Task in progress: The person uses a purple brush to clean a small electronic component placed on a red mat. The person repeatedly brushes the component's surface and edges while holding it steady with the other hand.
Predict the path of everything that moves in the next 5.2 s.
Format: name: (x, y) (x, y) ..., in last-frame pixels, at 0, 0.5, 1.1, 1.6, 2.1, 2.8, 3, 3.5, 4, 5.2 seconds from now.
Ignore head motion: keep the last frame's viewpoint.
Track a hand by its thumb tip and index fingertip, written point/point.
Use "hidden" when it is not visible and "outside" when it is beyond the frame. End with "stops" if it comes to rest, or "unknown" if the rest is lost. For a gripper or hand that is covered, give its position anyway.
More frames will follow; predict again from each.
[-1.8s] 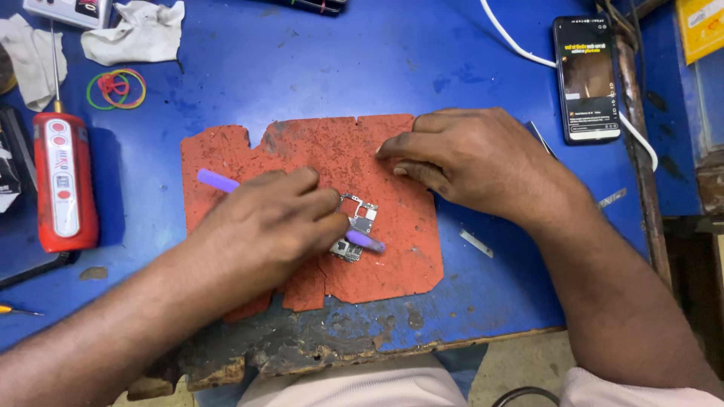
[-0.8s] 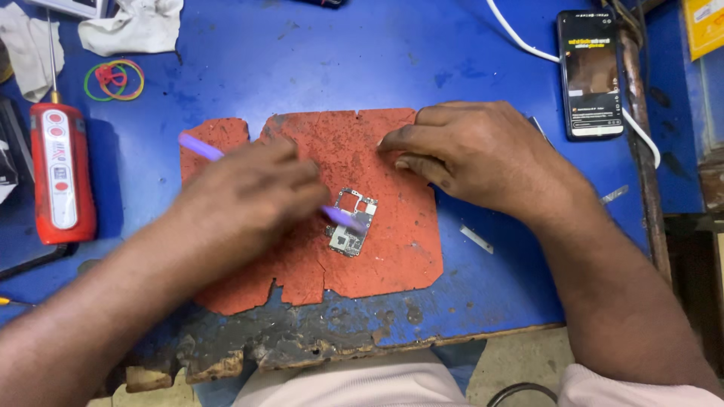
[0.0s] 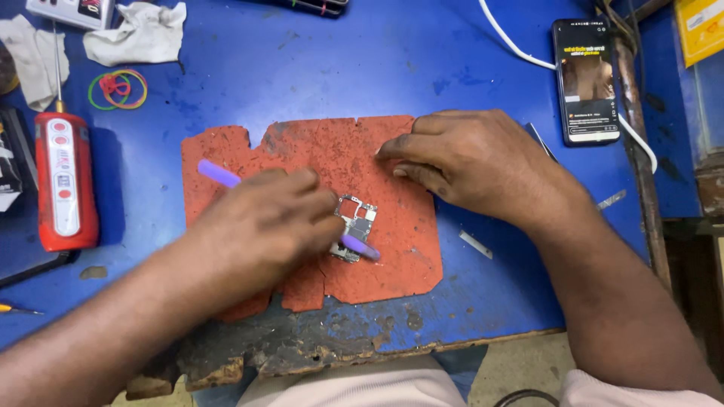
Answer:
purple toothbrush: (290, 210) (284, 208) (288, 216) (276, 199) (263, 183) (287, 198) (282, 196) (272, 186) stops
left hand: (311, 236)/(318, 227) (308, 238)/(312, 232) (303, 242)/(310, 231) (305, 225)/(322, 211) (293, 219)/(302, 212) (310, 226)/(308, 217) (306, 219)/(315, 210) (297, 211)/(301, 208) (305, 216)/(313, 209) (311, 222)/(317, 216)

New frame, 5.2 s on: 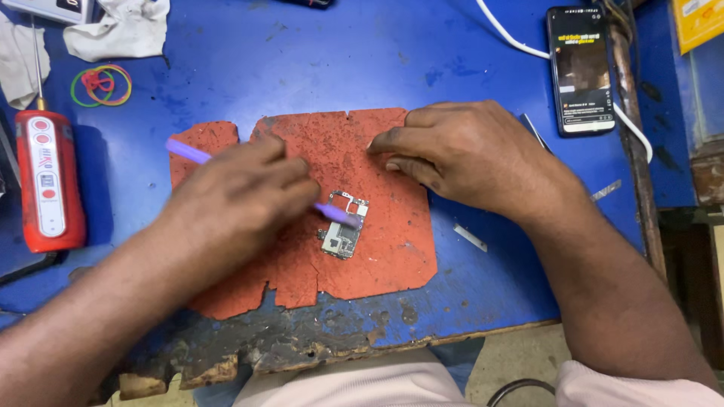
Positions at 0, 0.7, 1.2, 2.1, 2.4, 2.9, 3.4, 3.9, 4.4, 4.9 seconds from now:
purple toothbrush: (264, 184) (275, 200) (255, 181) (281, 211) (239, 172) (287, 233) (384, 143) (384, 178) (386, 158) (387, 145)
left hand: (302, 218)/(307, 211) (298, 227)/(301, 221) (284, 215)/(298, 207) (303, 242)/(305, 232) (227, 195)/(251, 189) (309, 232)/(296, 229) (293, 176)/(296, 141) (304, 205)/(316, 188) (301, 205)/(314, 192) (294, 208)/(315, 193)
right hand: (389, 169)/(376, 147) (393, 170)/(378, 148) (389, 168)/(375, 149) (393, 170)/(379, 151) (384, 167)/(369, 141) (350, 256)/(323, 214) (403, 159)/(402, 141) (385, 183)/(397, 165) (383, 168)/(397, 158) (380, 162)/(393, 156)

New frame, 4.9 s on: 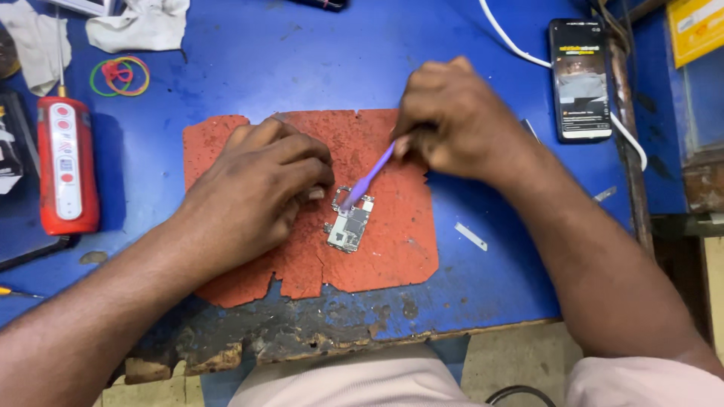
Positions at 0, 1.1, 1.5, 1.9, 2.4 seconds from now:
purple toothbrush: (395, 145) (374, 187) (376, 189) (399, 159) (377, 193)
right hand: (387, 161)/(400, 155) (380, 181)/(389, 171) (384, 188)/(395, 178) (402, 171)/(414, 160) (394, 191)/(402, 180)

